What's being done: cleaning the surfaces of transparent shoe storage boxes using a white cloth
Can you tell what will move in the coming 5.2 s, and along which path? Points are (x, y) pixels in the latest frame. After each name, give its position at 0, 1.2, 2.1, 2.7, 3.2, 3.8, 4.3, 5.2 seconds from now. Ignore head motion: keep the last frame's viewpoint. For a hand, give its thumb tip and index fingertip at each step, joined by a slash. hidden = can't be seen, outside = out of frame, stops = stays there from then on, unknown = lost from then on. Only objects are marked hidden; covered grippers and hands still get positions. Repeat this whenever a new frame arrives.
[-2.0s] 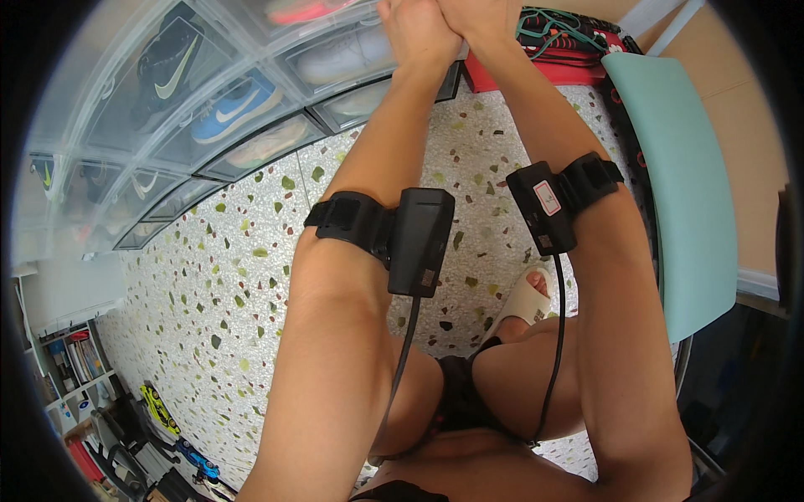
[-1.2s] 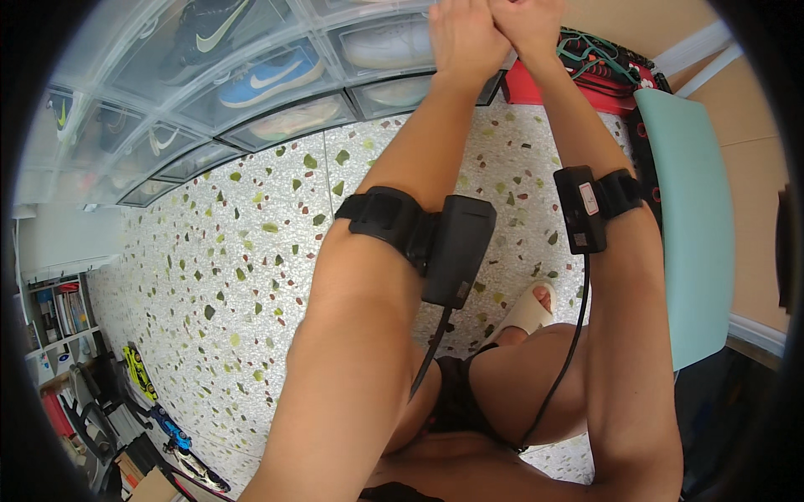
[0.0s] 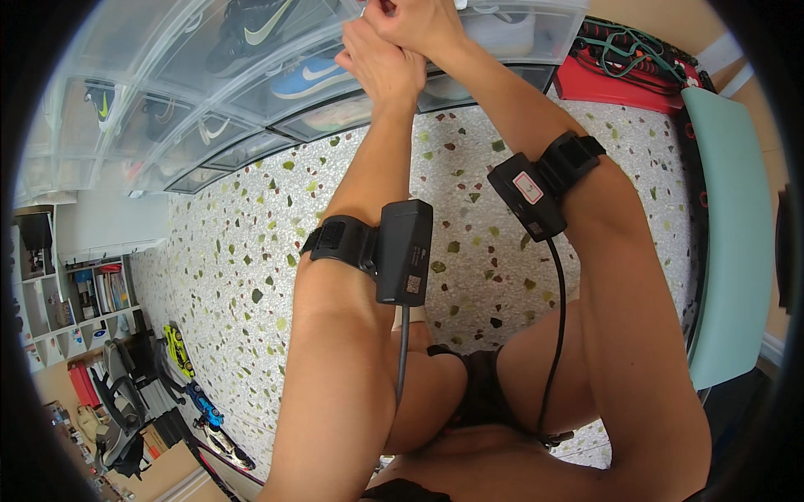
white cloth: (363, 11) (402, 69) (449, 108) (457, 124) (448, 104) (440, 107) (429, 77) (431, 66)
left hand: (423, 21)/(381, 6) (411, 78)/(405, 78) (441, 67)/(435, 71) (468, 118)/(460, 106) (442, 94)/(430, 82) (426, 90)/(413, 82) (408, 82)/(374, 97) (409, 68)/(422, 72)
right hand: outside (411, 71)/(408, 66) (451, 60)/(454, 70) (482, 76)/(476, 81) (461, 96)/(455, 85) (461, 106)/(464, 101) (451, 68)/(456, 72) (455, 58)/(427, 71)

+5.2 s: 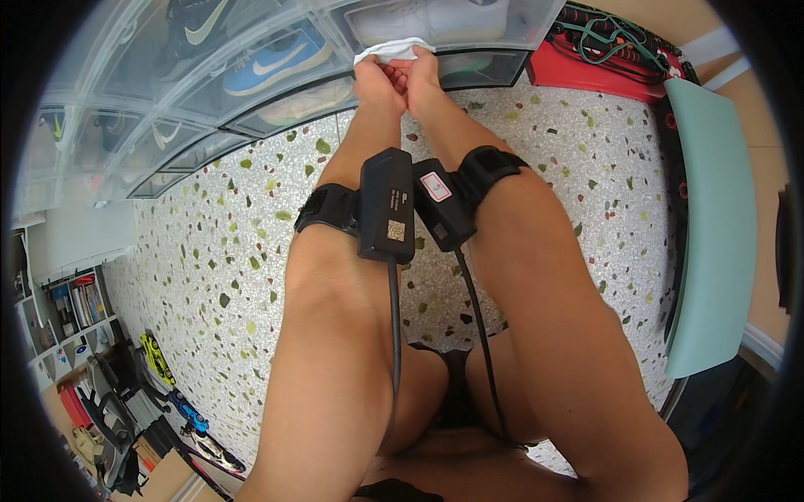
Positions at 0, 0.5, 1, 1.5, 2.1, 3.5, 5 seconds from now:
white cloth: (393, 50) (401, 60) (390, 67) (386, 69) (389, 76) (390, 77) (379, 77)
left hand: (369, 54)/(383, 58) (384, 63)/(400, 67) (367, 64)/(375, 70) (353, 66)/(367, 68) (361, 75)/(372, 74) (359, 80)/(372, 82) (355, 77)/(369, 78)
right hand: (420, 41)/(389, 56) (422, 52)/(411, 63) (419, 53)/(410, 62) (411, 50)/(400, 57) (417, 60)/(410, 66) (416, 62)/(408, 69) (404, 64)/(396, 69)

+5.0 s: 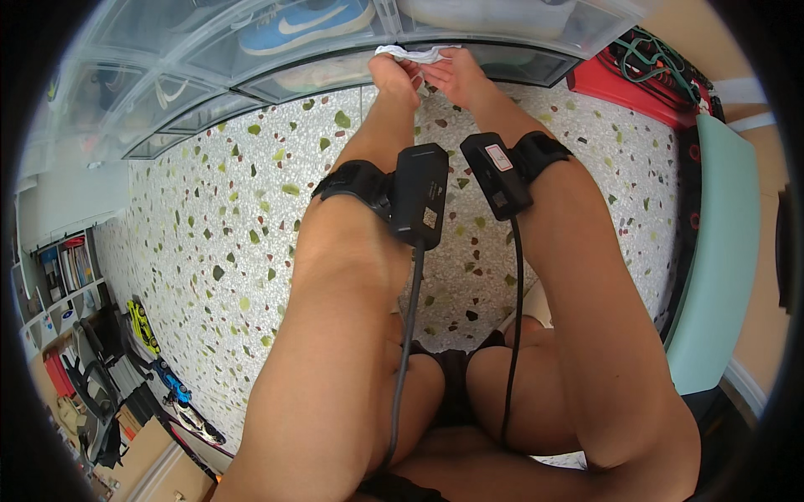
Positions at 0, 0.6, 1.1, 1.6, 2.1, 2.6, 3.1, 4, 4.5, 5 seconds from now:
white cloth: (415, 55) (418, 70) (420, 62) (414, 48) (410, 29) (413, 38) (417, 54) (419, 67) (417, 50) (417, 39)
left hand: (389, 51)/(405, 54) (392, 66)/(406, 66) (390, 59)/(410, 62) (383, 45)/(406, 53) (381, 28)/(404, 37) (382, 38)/(399, 38) (394, 53)/(402, 50) (398, 62)/(413, 56) (397, 44)/(414, 43) (391, 35)/(414, 39)
right hand: (444, 46)/(433, 49) (444, 60)/(436, 65) (450, 52)/(439, 54) (448, 40)/(438, 43) (448, 22)/(433, 27) (444, 28)/(432, 31) (442, 46)/(435, 47) (441, 59)/(432, 60) (445, 42)/(438, 45) (450, 34)/(444, 39)

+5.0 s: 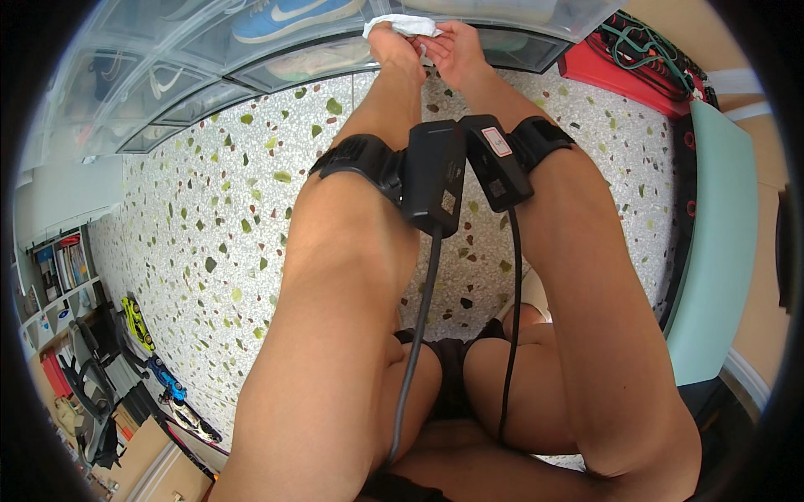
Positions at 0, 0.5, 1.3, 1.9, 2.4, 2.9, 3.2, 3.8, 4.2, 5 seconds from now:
white cloth: (406, 25) (430, 17) (442, 31) (441, 48) (441, 44) (453, 32) (453, 23) (457, 21) (486, 37) (445, 46)
left hand: (381, 21)/(403, 25) (405, 12)/(428, 15) (423, 25)/(435, 26) (427, 43)/(435, 43) (424, 39)/(436, 38) (420, 24)/(438, 25) (417, 15)/(438, 17) (420, 16)/(439, 17) (463, 27)/(477, 28) (425, 37)/(435, 36)
right hand: (439, 19)/(433, 25) (463, 12)/(454, 19) (476, 29)/(466, 29) (471, 46)/(462, 47) (471, 42)/(462, 44) (480, 24)/(472, 29) (481, 18)/(469, 21) (485, 16)/(474, 20) (512, 37)/(504, 39) (470, 43)/(466, 44)

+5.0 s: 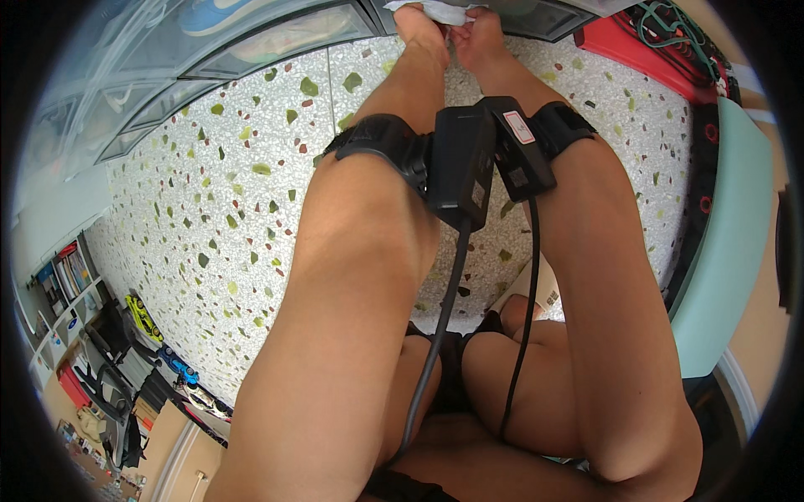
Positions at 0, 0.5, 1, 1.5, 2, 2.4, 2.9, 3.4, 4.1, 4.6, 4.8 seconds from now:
white cloth: (438, 11) (397, 6) outside outside outside outside (500, 14) (536, 15) (578, 7) stops
left hand: (413, 3)/(425, 1) (356, 11)/(362, 7) outside outside outside outside outside outside outside outside outside
right hand: (469, 7)/(463, 8) outside outside outside outside outside outside outside (599, 9)/(584, 2) stops

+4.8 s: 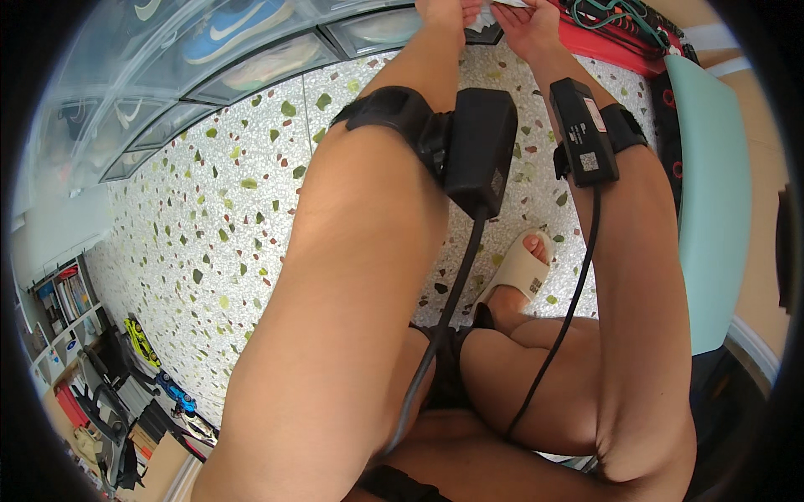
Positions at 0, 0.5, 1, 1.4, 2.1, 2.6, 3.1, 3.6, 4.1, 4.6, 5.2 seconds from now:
white cloth: (502, 4) (502, 11) (485, 17) (459, 25) (475, 19) (487, 16) (487, 15) (494, 19) hidden hidden hidden
left hand: outside outside outside/(443, 3) (418, 25)/(420, 27) (426, 20)/(439, 21) (446, 3)/(458, 6) outside outside (449, 8)/(452, 17) (446, 22)/(455, 26) (457, 25)/(445, 26)
right hand: outside outside (498, 8)/outside (474, 14)/(468, 2) (489, 25)/(478, 24) (505, 8)/(494, 0) outside outside (511, 13)/outside (505, 24)/(492, 12) (485, 6)/(469, 5)

